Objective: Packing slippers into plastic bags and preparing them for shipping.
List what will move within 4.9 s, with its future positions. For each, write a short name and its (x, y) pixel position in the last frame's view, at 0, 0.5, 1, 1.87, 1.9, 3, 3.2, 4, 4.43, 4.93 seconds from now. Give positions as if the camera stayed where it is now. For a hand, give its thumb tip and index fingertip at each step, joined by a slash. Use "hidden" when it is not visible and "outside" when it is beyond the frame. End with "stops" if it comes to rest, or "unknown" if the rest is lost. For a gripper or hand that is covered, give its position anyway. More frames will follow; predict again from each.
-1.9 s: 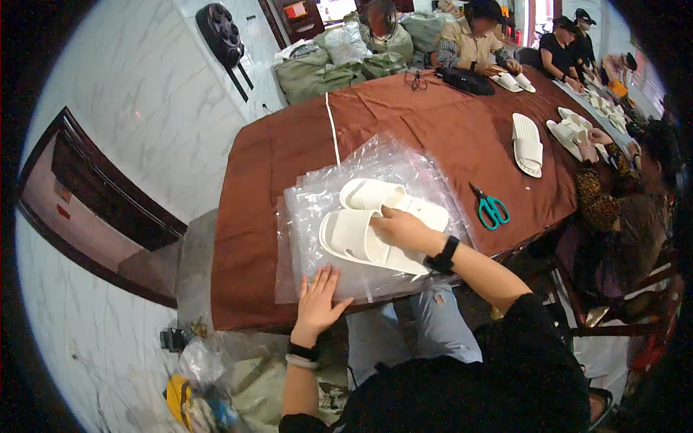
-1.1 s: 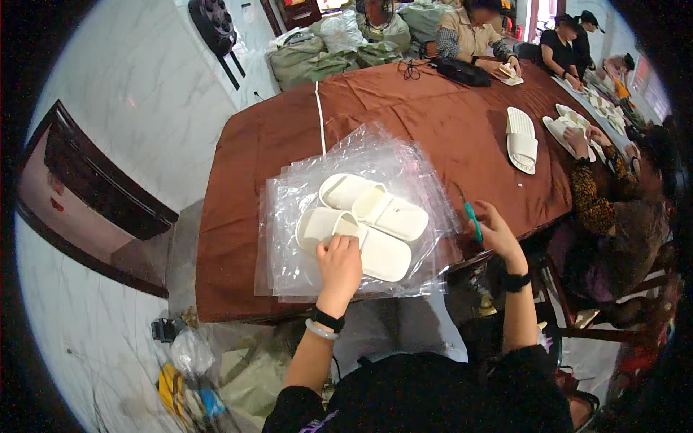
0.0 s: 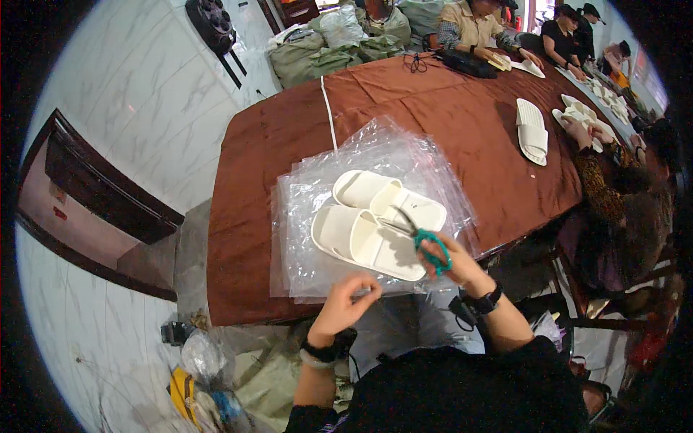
pair of white slippers with smooth insoles: (378, 225) (378, 225) (378, 225) (427, 215) (428, 220) (491, 137) (508, 131) (475, 170) stops
teal-handled scissors: (422, 241) (504, 193) stops
green woven sack: (265, 388) (265, 388) (265, 388) (265, 388) (265, 388) (265, 388) (265, 388) (265, 388) (296, 390) (275, 403)
left hand: (374, 294)/(373, 289) (310, 349)/(307, 348) (296, 321)/(294, 315) (334, 246)/(304, 229) (333, 247)/(303, 230) (361, 272)/(349, 253) (363, 271)/(351, 252) (323, 350)/(326, 346) (278, 380)/(277, 381) (234, 415)/(230, 416)
right hand: (424, 242)/(416, 248) (508, 194)/(511, 178) (392, 192)/(383, 186) (489, 196)/(461, 200) (487, 199)/(459, 201) (506, 131)/(507, 126) (510, 130)/(507, 112) (398, 254)/(383, 234) (390, 288)/(369, 278) (389, 285)/(371, 274)

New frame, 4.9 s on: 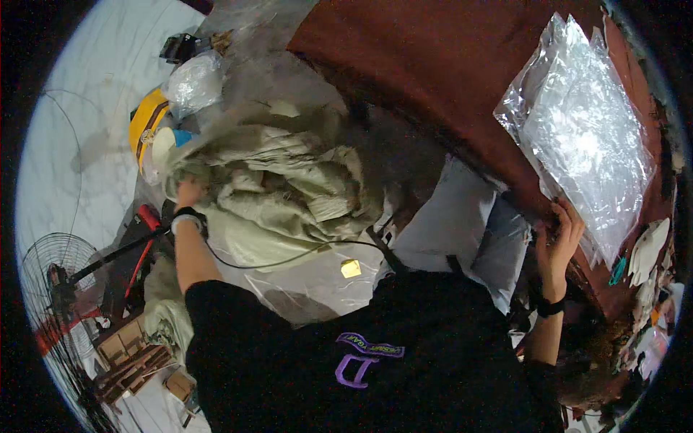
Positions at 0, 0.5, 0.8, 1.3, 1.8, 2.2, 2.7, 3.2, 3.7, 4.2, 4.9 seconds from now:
green woven sack: (276, 189) (294, 196) outside stops
pair of white slippers with textured insoles: hidden hidden (278, 222) (296, 197) (275, 216) (301, 195) (630, 162) (623, 174) (610, 166) (610, 166) (598, 163)
clear plastic bag: hidden hidden (276, 222) (295, 196) (279, 216) (335, 216) (642, 185) (629, 181) (611, 173) (607, 158) (608, 164)
left hand: (216, 177)/(210, 175) (278, 233)/(274, 229) (271, 226)/(270, 229) (267, 187)/(273, 187) (243, 253)/(237, 246) (172, 256)/(188, 200) (551, 71)/(550, 65) (583, 132)/(590, 95) (543, 168)/(556, 116) (553, 164)/(547, 109) (554, 171)/(547, 117)
right hand: (548, 224)/(557, 204) (548, 223)/(560, 202) (557, 225)/(568, 206) (554, 229)/(566, 207) (547, 222)/(557, 202) (532, 260)/(541, 220) (649, 245)/(658, 217) (634, 225)/(630, 219) (614, 243)/(620, 245) (624, 191)/(620, 182) (588, 168)/(584, 150)

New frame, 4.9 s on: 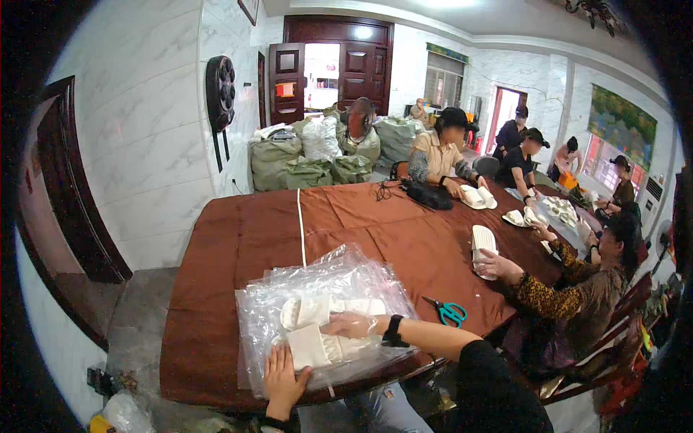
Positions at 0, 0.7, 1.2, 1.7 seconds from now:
pair of white slippers with textured insoles: (330, 330) (433, 284) (338, 331) (336, 332)
left hand: (310, 369)/(283, 348) (312, 371)/(276, 347) (306, 371)/(274, 349) (297, 361)/(288, 344)
right hand: (333, 337)/(321, 333) (449, 288)/(444, 289) (341, 333)/(336, 331) (444, 315)/(444, 302)

